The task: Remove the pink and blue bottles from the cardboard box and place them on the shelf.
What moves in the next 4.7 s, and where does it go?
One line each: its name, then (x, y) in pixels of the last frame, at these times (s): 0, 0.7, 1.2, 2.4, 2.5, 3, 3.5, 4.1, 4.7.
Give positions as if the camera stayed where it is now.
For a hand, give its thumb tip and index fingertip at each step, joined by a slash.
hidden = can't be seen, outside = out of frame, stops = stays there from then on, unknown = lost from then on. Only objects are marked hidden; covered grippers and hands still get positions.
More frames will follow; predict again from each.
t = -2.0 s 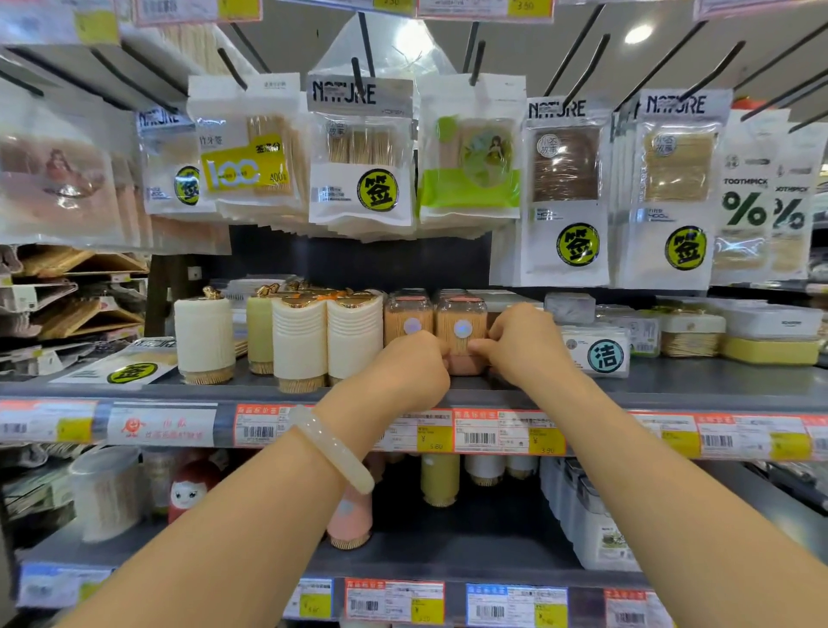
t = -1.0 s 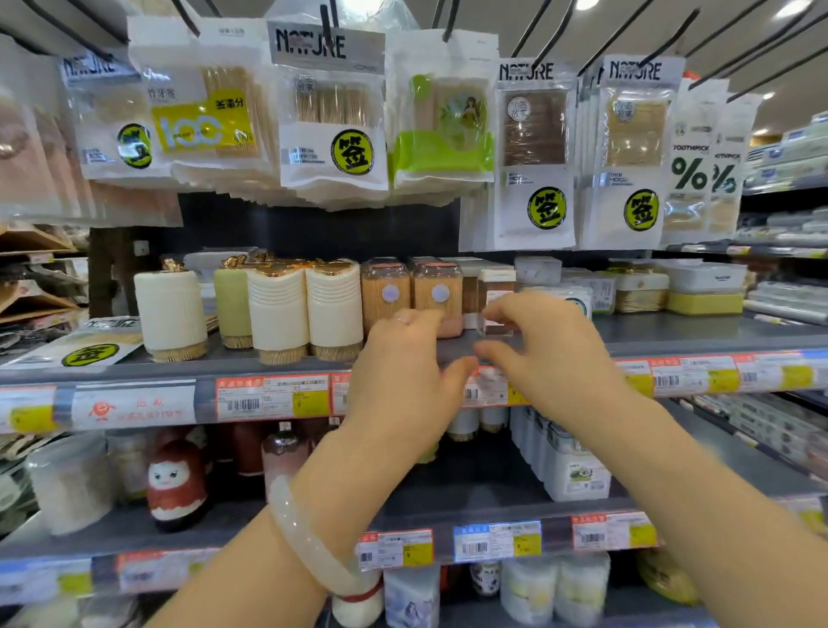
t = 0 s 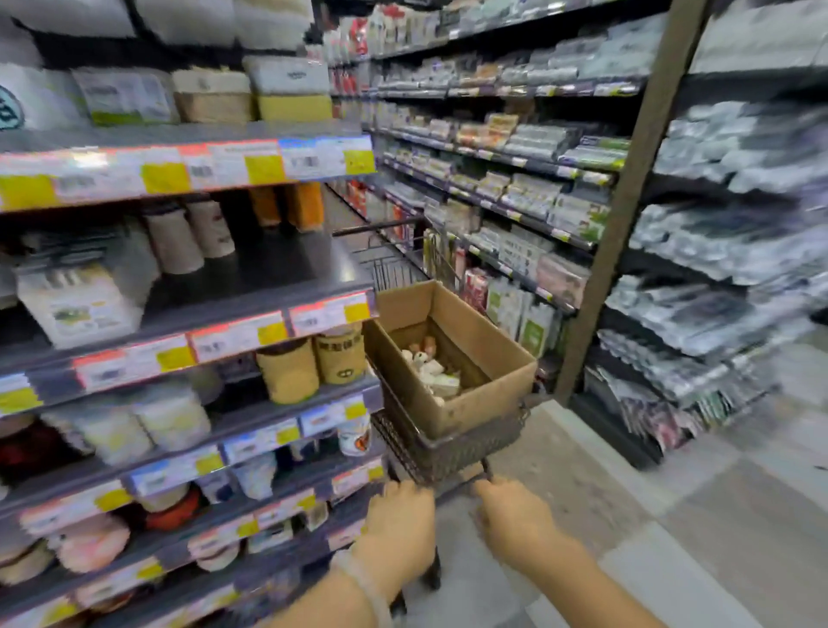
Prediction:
pink-based toothpick bottle: hidden (468, 395) (468, 395) (454, 394) (450, 386) (446, 386) (447, 389) (430, 358) (465, 329)
blue-based toothpick bottle: hidden (493, 364) hidden hidden hidden (468, 387) (477, 402) (450, 351) (486, 315)
left hand: (422, 523)/(421, 497) (462, 391)/(457, 381) (462, 378)/(449, 379) (449, 390)/(441, 390) (447, 385)/(436, 388) (440, 380)/(437, 389) (449, 387)/(443, 392) (434, 359)/(431, 358) (473, 334)/(462, 330)
right hand: (487, 504)/(478, 499) (507, 384)/(501, 383) (484, 370)/(473, 366) (454, 398)/(457, 385) (454, 391)/(450, 378) (459, 393)/(467, 392) (493, 417)/(482, 419) (448, 361)/(449, 355) (488, 330)/(481, 317)

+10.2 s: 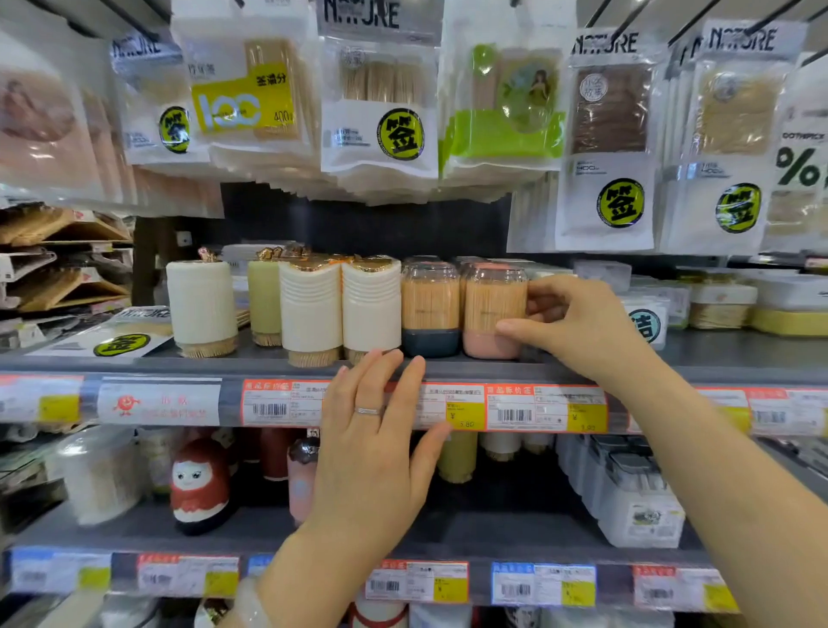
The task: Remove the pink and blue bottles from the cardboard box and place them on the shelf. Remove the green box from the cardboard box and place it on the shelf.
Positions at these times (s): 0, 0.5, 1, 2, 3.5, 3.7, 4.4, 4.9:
left hand: (440, 412)/(413, 355) (438, 409)/(411, 356) outside/(596, 571) outside outside outside outside outside
right hand: (493, 323)/(503, 291) (528, 367)/(533, 345) outside/(610, 598) outside outside outside outside outside

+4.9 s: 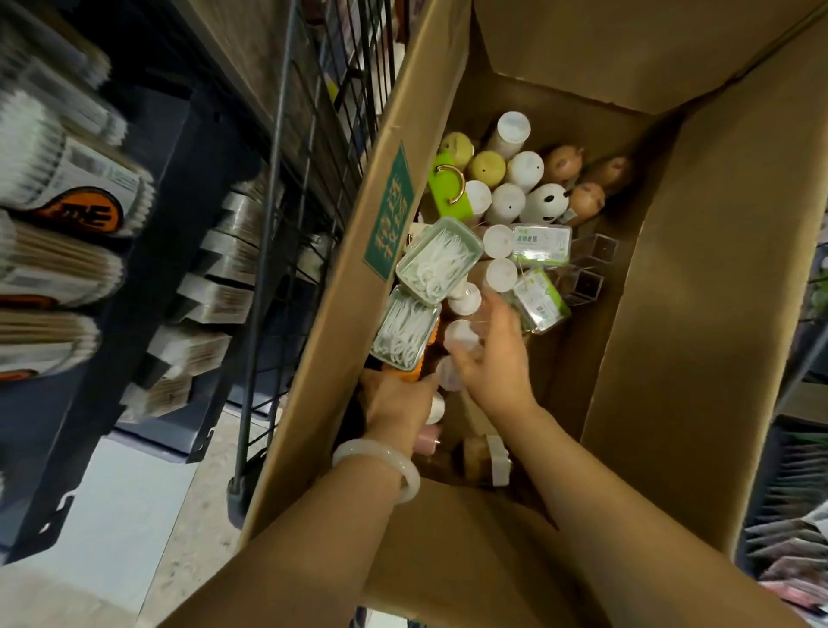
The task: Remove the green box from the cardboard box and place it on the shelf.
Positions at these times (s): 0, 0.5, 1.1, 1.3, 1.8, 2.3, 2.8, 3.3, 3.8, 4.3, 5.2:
green floss pick box: (440, 260) (467, 265) (397, 384) (390, 379) (387, 381) (384, 388) (407, 382) (401, 443) (385, 451) outside hidden
green floss pick box: (405, 329) (405, 329) (405, 329) (412, 312) (402, 313) (463, 334) (483, 362) (507, 451) (612, 436) hidden hidden
left hand: (438, 376)/(379, 371) (428, 344)/(423, 366) (406, 392)/(398, 400) (402, 388)/(396, 395) (391, 391)/(382, 384) (393, 397)/(380, 398) (409, 375)/(433, 352) (415, 440)/(426, 401) (355, 506)/(365, 391) unknown
right hand: (444, 340)/(479, 285) (441, 303)/(502, 216) (443, 379)/(472, 292) (393, 362)/(433, 290) (382, 353)/(409, 273) (427, 374)/(484, 296) (419, 472)/(535, 290) (506, 541)/(528, 392) (600, 562)/(635, 363) unknown

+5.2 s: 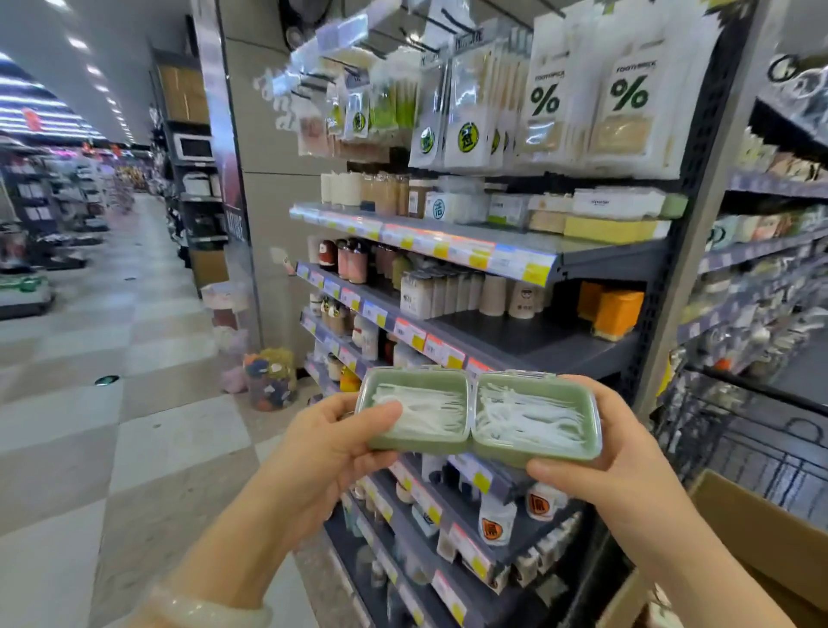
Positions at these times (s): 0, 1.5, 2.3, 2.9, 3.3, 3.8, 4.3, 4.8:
green floss pick box: (415, 409) (376, 233) (381, 217) (393, 191) (398, 196) (427, 193) (433, 206) (422, 209)
green floss pick box: (536, 418) (405, 236) (387, 206) (430, 188) (410, 192) (454, 196) (478, 212) (514, 217)
left hand: (397, 412)/(398, 399) (359, 226)/(382, 234) (363, 210)/(391, 221) (380, 185)/(399, 194) (389, 188)/(400, 194) (423, 182)/(422, 191) (424, 205)/(429, 210) (413, 212)/(420, 198)
right hand: (528, 468)/(541, 385) (380, 264)/(417, 227) (346, 234)/(417, 202) (412, 207)/(446, 178) (381, 202)/(437, 184) (427, 205)/(478, 193) (467, 228)/(489, 202) (508, 240)/(531, 208)

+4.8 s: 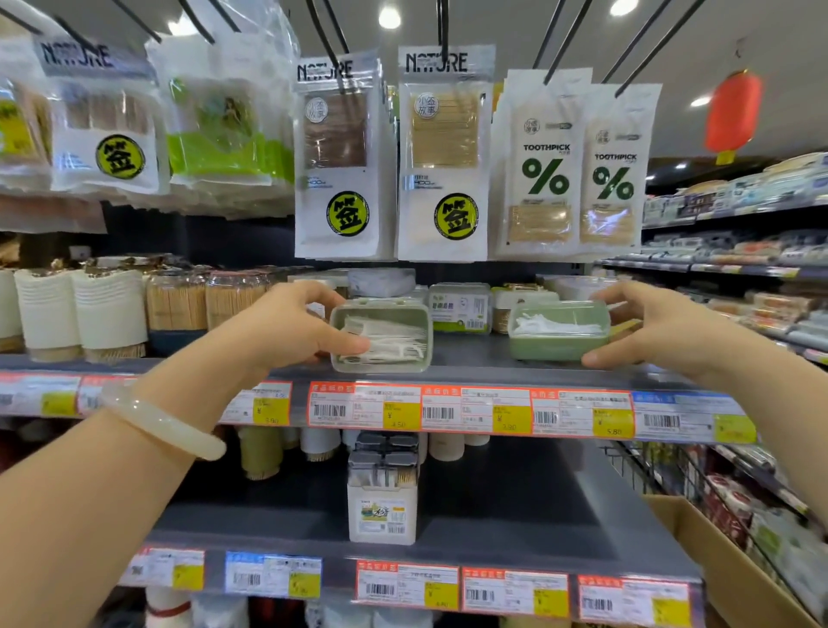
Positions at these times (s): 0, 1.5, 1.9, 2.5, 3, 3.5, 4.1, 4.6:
green floss pick box: (382, 335) (421, 330) (425, 312) (463, 311) (463, 322) (458, 323) (439, 324) (438, 308)
green floss pick box: (559, 330) (530, 336) (544, 326) (549, 325) (551, 321) (552, 321) (500, 331) (482, 333)
left hand: (374, 346)/(359, 313) (415, 328)/(386, 304) (453, 303)/(412, 236) (483, 316)/(445, 274) (453, 335)/(444, 276) (450, 321)/(441, 295) (440, 324)/(437, 300) (470, 331)/(449, 346)
right hand: (581, 369)/(579, 316) (555, 353)/(560, 295) (565, 317)/(571, 277) (573, 313)/(566, 286) (574, 314)/(570, 285) (567, 298)/(561, 265) (499, 344)/(505, 268) (493, 341)/(495, 336)

